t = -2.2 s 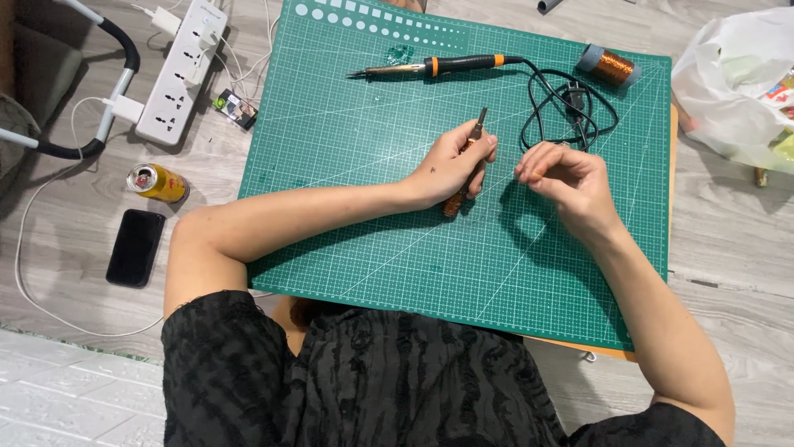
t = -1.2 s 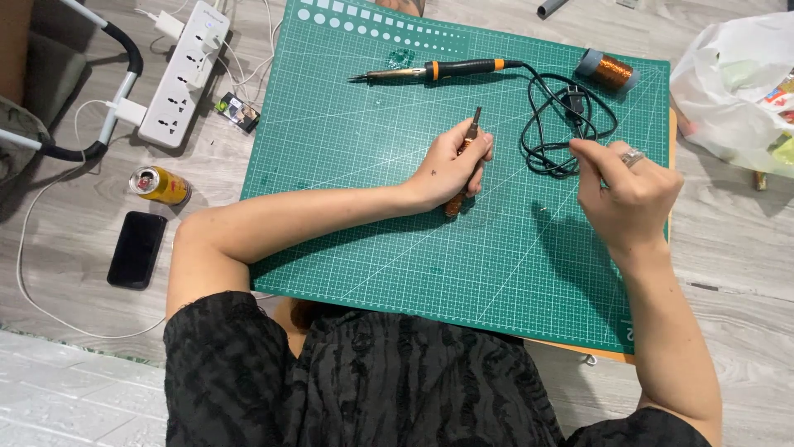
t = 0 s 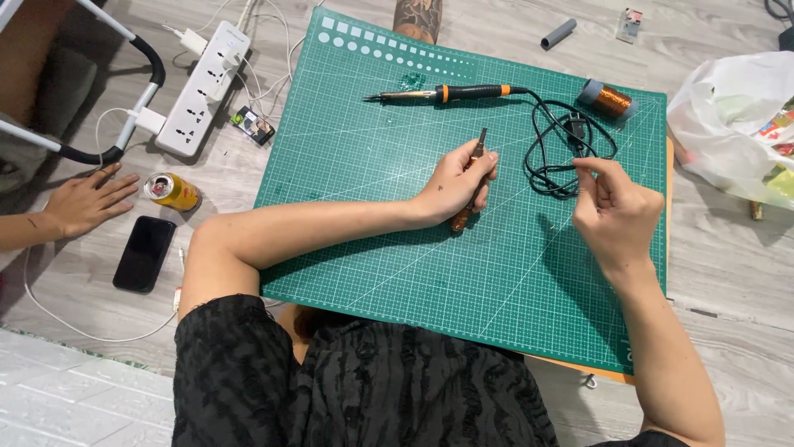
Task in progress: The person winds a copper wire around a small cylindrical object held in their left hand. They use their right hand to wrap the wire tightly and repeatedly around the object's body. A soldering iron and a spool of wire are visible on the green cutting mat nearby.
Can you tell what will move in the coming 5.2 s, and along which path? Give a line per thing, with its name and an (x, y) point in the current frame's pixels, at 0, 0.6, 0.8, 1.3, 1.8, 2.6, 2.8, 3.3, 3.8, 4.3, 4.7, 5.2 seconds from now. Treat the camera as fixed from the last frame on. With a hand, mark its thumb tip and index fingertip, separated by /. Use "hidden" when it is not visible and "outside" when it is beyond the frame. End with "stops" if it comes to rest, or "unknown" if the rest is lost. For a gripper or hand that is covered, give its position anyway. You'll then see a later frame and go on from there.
dark screwdriver with copper coils: (471, 183) (472, 183) (473, 183) (472, 184) (477, 188) (482, 184) (482, 185) (485, 189) (487, 193) (484, 178) (488, 178) (482, 172)
left hand: (494, 157)/(489, 171) (496, 157)/(490, 173) (496, 158)/(491, 173) (495, 159)/(490, 174) (501, 161)/(495, 184) (488, 189)/(505, 179) (494, 191)/(513, 170) (499, 197)/(518, 163) (493, 201)/(511, 176) (492, 182)/(507, 160) (493, 181)/(510, 161) (492, 177)/(501, 152)
right hand: (586, 174)/(580, 163) (585, 176)/(575, 165) (585, 175)/(573, 166) (570, 176)/(568, 157) (503, 192)/(501, 183) (523, 197)/(509, 194) (525, 200)/(507, 202) (539, 202)/(523, 198) (588, 169)/(575, 159) (574, 189)/(560, 152) (513, 192)/(530, 170) (519, 194)/(509, 181)

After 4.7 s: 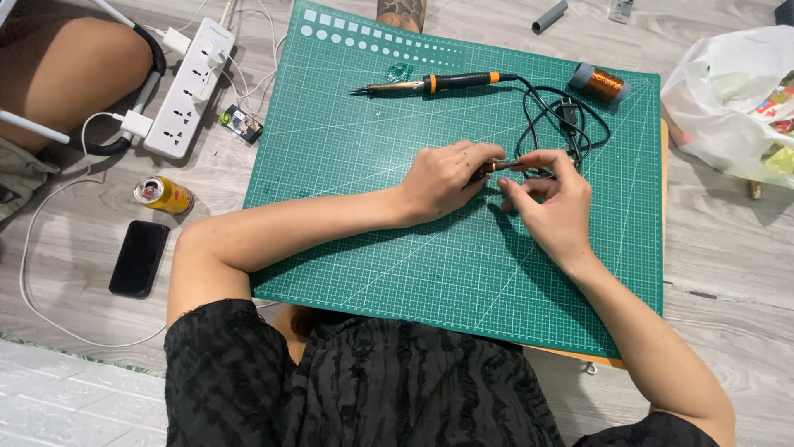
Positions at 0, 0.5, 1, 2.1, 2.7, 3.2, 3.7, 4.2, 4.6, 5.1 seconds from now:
left hand: (485, 172)/(501, 151) (484, 168)/(492, 143) (490, 172)/(490, 153) (501, 191)/(504, 168) (500, 172)/(499, 172) (489, 195)/(496, 162) (485, 195)/(496, 156) (486, 194)/(501, 137) (489, 191)/(498, 139) (498, 179)/(497, 161)
right hand: (505, 183)/(522, 159) (512, 185)/(501, 172) (519, 184)/(501, 180) (526, 179)/(507, 174) (523, 180)/(508, 176) (526, 181)/(508, 176) (522, 179)/(501, 171) (524, 180)/(503, 172) (524, 178)/(504, 169) (519, 177)/(508, 164)

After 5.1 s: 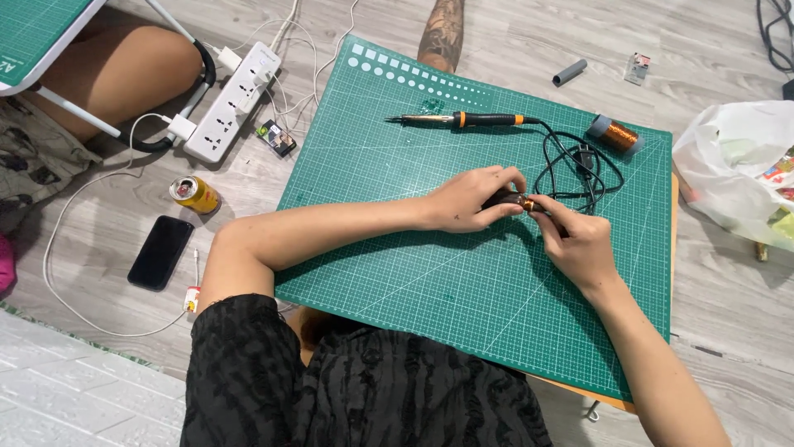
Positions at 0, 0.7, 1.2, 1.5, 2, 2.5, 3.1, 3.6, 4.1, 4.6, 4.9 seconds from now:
dark screwdriver with copper coils: (511, 200) (509, 199) (512, 204) (517, 209) (516, 202) (515, 199) (517, 191) (509, 177) (513, 183) (513, 229) (514, 219)
thin copper wire strand: (528, 205) (527, 205) (528, 204) (529, 210) (528, 210) (529, 202) (541, 189) (526, 189) (524, 195) (535, 226) (530, 219)
left hand: (518, 208)/(518, 192) (519, 204)/(517, 194) (516, 212)/(535, 187) (520, 215)/(534, 195) (521, 208)/(532, 194) (518, 206)/(517, 196) (516, 202)/(524, 187) (514, 186)/(514, 175) (517, 192)/(525, 178) (518, 242)/(531, 220) (519, 228)/(529, 213)
right hand: (537, 208)/(528, 196) (537, 208)/(528, 194) (532, 210)/(531, 194) (534, 214)/(543, 179) (535, 211)/(534, 203) (535, 210)/(529, 204) (573, 202)/(567, 184) (549, 213)/(531, 211) (537, 215)/(523, 213) (557, 205)/(552, 203) (544, 213)/(539, 217)

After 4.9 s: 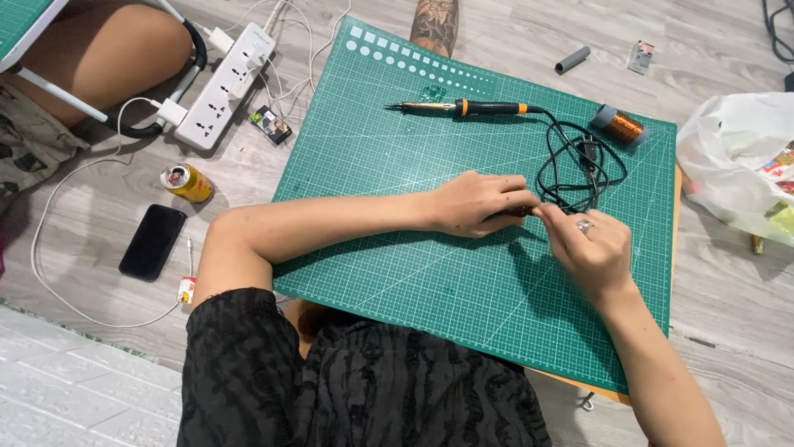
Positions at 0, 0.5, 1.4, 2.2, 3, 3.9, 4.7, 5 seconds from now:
dark screwdriver with copper coils: (517, 210) (521, 192) (506, 183) (500, 212) (287, 99) (441, 172) (491, 186) (502, 209)
thin copper wire strand: (535, 210) (537, 193) (523, 188) (513, 211) hidden hidden (513, 181) (518, 203)
left hand: (523, 219)/(533, 204) (523, 197)/(534, 187) (524, 190)/(520, 183) (510, 219)/(504, 209) (280, 68)/(285, 81) (459, 155)/(450, 172) (507, 183)/(504, 183) (507, 215)/(511, 205)
right hand: (549, 204)/(544, 208) (547, 199)/(535, 200) (537, 203)/(532, 206) (635, 176)/(611, 174) (658, 214)/(677, 213) (632, 169)/(665, 133) (523, 190)/(514, 184) (524, 194)/(525, 184)

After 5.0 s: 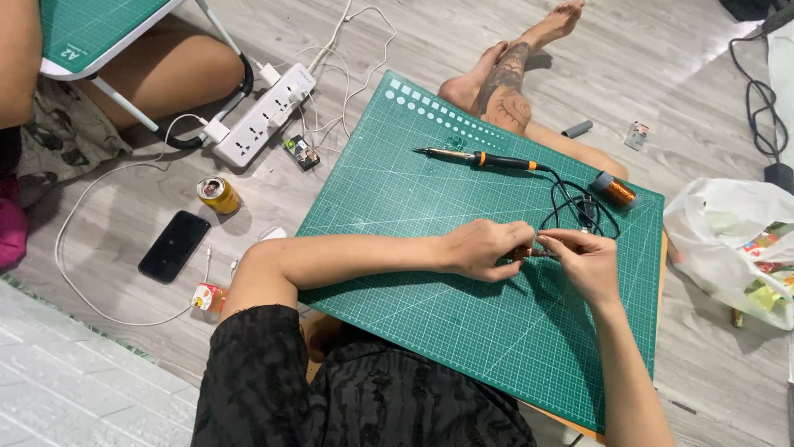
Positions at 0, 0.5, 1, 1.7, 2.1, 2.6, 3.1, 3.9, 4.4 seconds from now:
dark screwdriver with copper coils: (515, 252) (520, 239) (521, 227) (520, 244) (521, 224) (535, 248) (523, 230) (527, 244) (527, 231)
thin copper wire strand: (530, 248) (529, 239) (536, 228) (537, 239) (535, 227) (550, 244) (536, 235) (543, 243) (538, 233)
left hand: (519, 259)/(523, 249) (519, 244)/(518, 233) (536, 235)/(542, 219) (524, 254)/(531, 233) (531, 233)/(535, 215) (539, 258)/(541, 242) (530, 241)/(525, 221) (535, 258)/(538, 235) (538, 245)/(534, 220)
right hand: (536, 240)/(538, 232) (541, 232)/(540, 235) (541, 240)/(541, 235) (540, 236)/(542, 239) (545, 238)/(543, 242) (561, 232)/(562, 232) (546, 237)/(543, 244) (555, 236)/(558, 237) (547, 233)/(550, 237)

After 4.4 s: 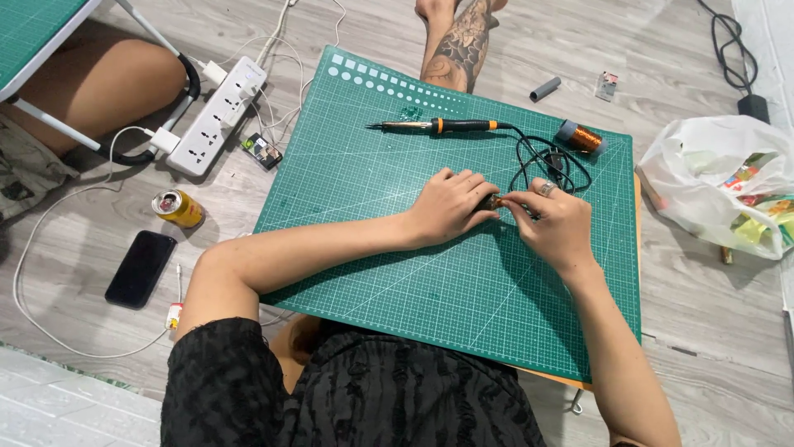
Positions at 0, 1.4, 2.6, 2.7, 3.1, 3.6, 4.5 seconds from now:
dark screwdriver with copper coils: (486, 201) (482, 189) (492, 198) (493, 212) (487, 208) (477, 176) (476, 180)
thin copper wire strand: (496, 201) (493, 191) (505, 198) (507, 210) (501, 210) (494, 185) (496, 189)
left hand: (498, 214)/(493, 189) (491, 197)/(493, 182) (500, 210)/(505, 192) (500, 225)/(506, 204) (497, 224)/(502, 188) (493, 186)/(495, 168) (492, 189)/(495, 173)

